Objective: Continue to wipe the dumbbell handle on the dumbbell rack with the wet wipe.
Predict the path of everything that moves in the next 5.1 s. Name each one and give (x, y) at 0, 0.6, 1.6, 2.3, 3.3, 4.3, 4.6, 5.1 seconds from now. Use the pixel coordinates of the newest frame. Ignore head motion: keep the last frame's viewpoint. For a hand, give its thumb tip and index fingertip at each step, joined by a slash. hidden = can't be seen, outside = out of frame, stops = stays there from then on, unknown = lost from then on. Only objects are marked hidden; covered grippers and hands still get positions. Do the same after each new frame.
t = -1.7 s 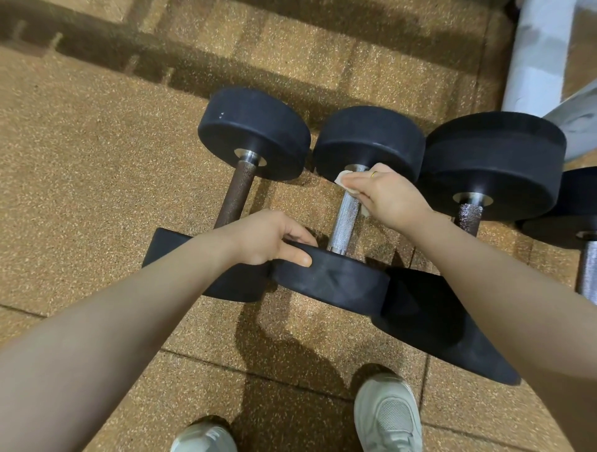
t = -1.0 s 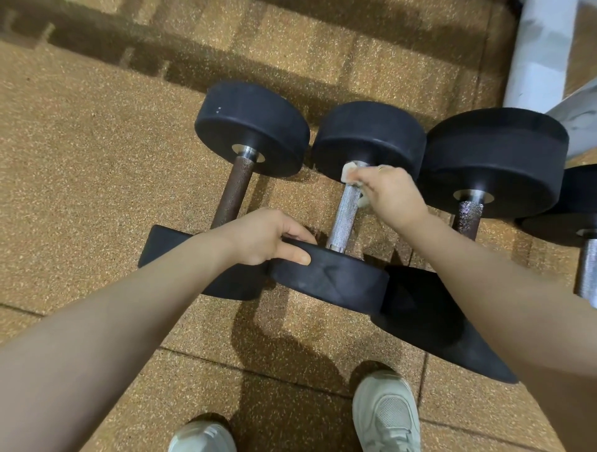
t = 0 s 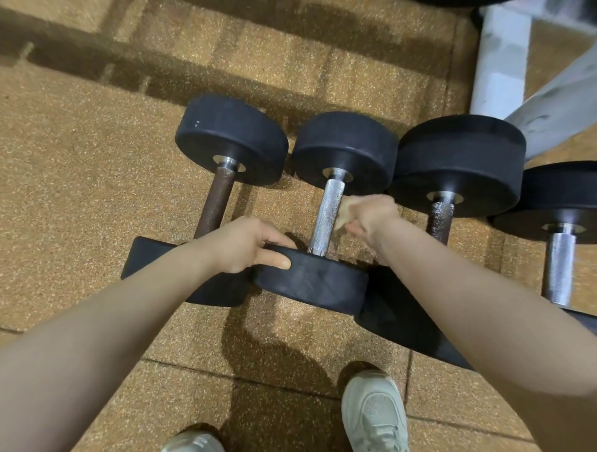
crumpled wet wipe: (344, 212) (353, 195) (315, 172) (355, 197) (338, 223) (204, 188) (207, 190) (209, 166)
left hand: (290, 263)/(300, 251) (290, 262)/(300, 251) (291, 262)/(300, 249) (291, 261)/(301, 247) (258, 250)/(267, 230) (159, 253)/(168, 227) (155, 256)/(168, 239) (154, 257)/(170, 235)
right hand: (350, 219)/(349, 211) (355, 202)/(349, 195) (337, 181)/(323, 177) (364, 197)/(359, 189) (351, 227)/(345, 224) (214, 188)/(202, 183) (215, 192)/(212, 186) (207, 173)/(216, 174)

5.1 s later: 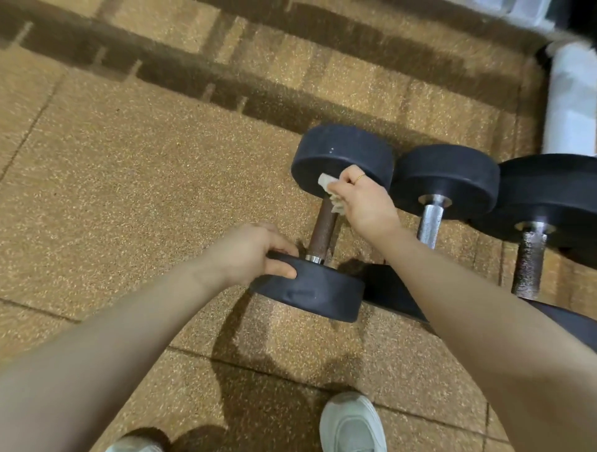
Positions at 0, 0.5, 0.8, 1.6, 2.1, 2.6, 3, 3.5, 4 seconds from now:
crumpled wet wipe: (330, 188) (327, 209) (311, 252) (344, 195) (335, 231) (341, 216) (348, 205) (340, 188) (308, 253)
right hand: (329, 195)/(336, 196) (316, 204)/(328, 211) (326, 250)/(310, 251) (356, 198)/(349, 190) (342, 214)/(341, 213) (334, 226)/(330, 218) (348, 213)/(347, 203) (351, 196)/(339, 183) (313, 248)/(304, 251)

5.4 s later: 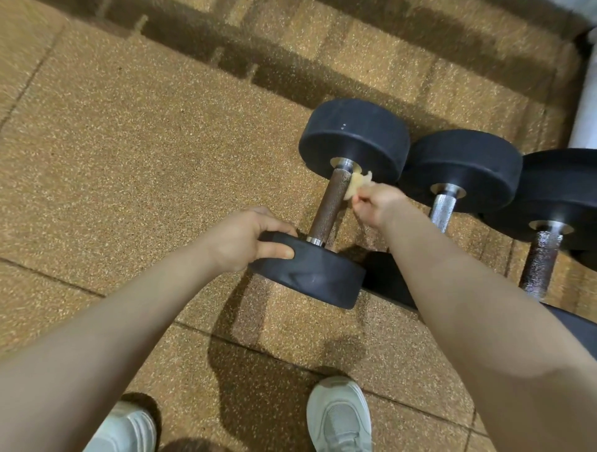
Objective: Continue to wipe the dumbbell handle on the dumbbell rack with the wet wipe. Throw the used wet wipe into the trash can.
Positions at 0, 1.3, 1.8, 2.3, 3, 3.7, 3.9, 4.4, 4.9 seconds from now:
crumpled wet wipe: (357, 185) (333, 189) (335, 173) (319, 171) (326, 189) (324, 216) (362, 188) (350, 216) hidden
left hand: (292, 253)/(298, 233) (294, 253)/(301, 235) (295, 252)/(305, 235) (294, 253)/(301, 234) (292, 251)/(298, 231) (291, 252)/(299, 232) (292, 251)/(299, 234) (323, 229)/(320, 211) unknown
right hand: (353, 193)/(352, 183) (338, 198)/(336, 194) (347, 178)/(338, 173) (330, 172)/(324, 172) (323, 205)/(319, 204) (343, 204)/(329, 203) (374, 190)/(360, 191) (364, 207)/(362, 207) unknown

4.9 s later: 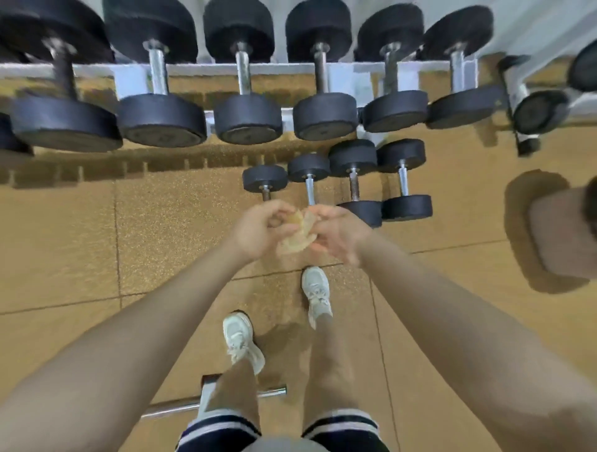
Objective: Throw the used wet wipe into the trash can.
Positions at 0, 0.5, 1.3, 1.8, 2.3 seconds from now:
crumpled wet wipe: (298, 232) (563, 312) outside outside outside
left hand: (298, 227)/(298, 213) (538, 303)/(556, 303) outside outside outside
right hand: (297, 227)/(292, 216) (591, 312)/outside outside outside outside

